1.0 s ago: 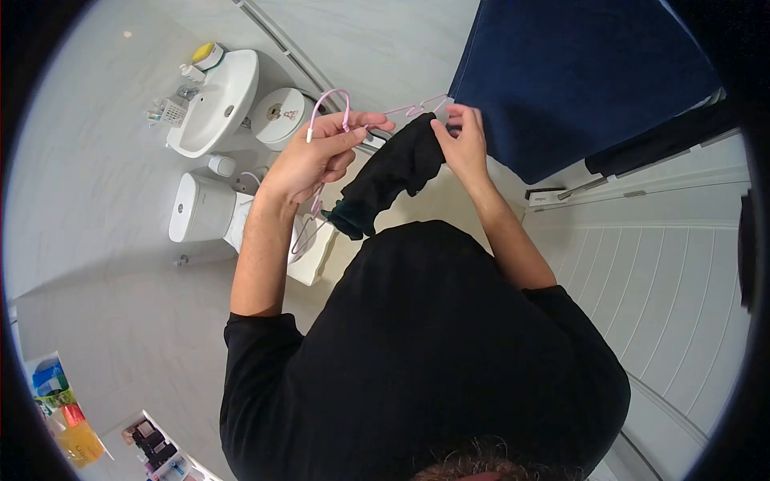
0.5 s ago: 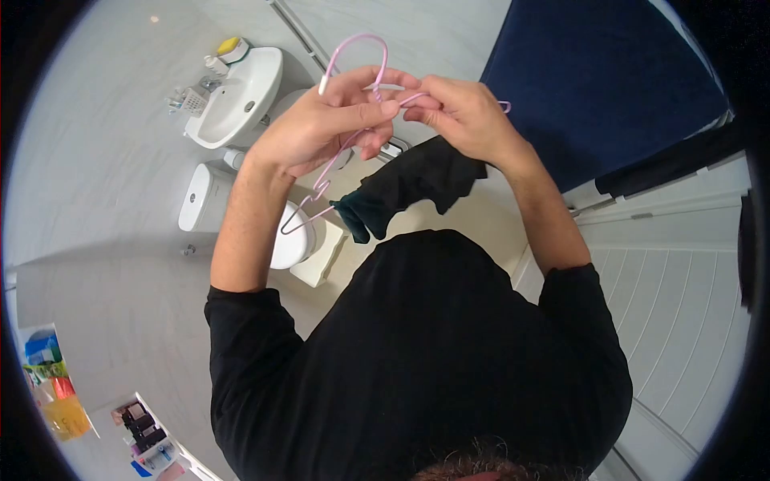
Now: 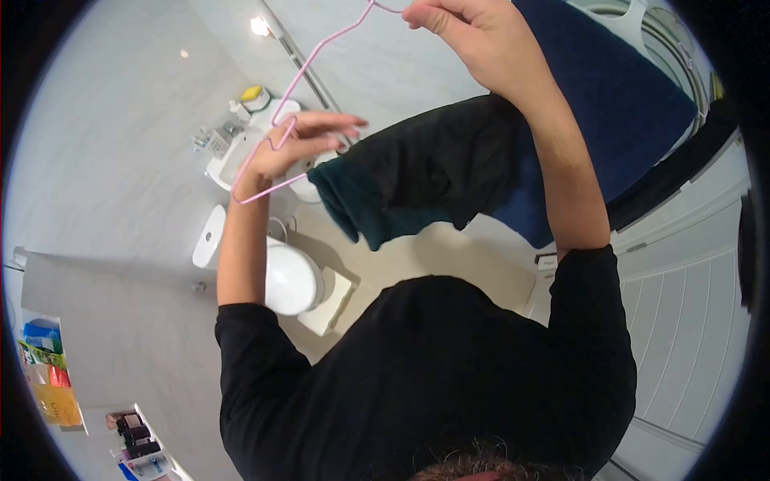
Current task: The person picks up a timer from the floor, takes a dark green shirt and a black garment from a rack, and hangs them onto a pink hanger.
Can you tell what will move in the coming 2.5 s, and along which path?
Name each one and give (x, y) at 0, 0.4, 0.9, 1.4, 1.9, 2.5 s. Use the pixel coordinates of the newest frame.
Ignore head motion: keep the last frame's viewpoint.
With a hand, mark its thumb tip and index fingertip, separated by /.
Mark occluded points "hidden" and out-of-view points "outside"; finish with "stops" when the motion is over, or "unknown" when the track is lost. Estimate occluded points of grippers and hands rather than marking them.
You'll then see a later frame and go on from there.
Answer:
pink wire hanger: (343, 32) outside (389, 124) (499, 212) (486, 212) (426, 193)
black garment: (436, 159) (421, 147) (448, 186) (438, 196) (406, 159) (426, 229)
dark green shirt: (355, 208) (334, 210) (374, 257) (386, 260) (401, 251) (389, 251)
left hand: (338, 140)/(356, 120) (339, 130)/(354, 112) (390, 168)/(407, 189) (419, 169)/(425, 183) (370, 103)/(388, 111) (432, 181)/(439, 161)
right hand: (412, 14)/(411, 18) outside (421, 82)/(423, 85) (506, 162)/(501, 150) (496, 175)/(496, 160) (442, 148)/(446, 144)

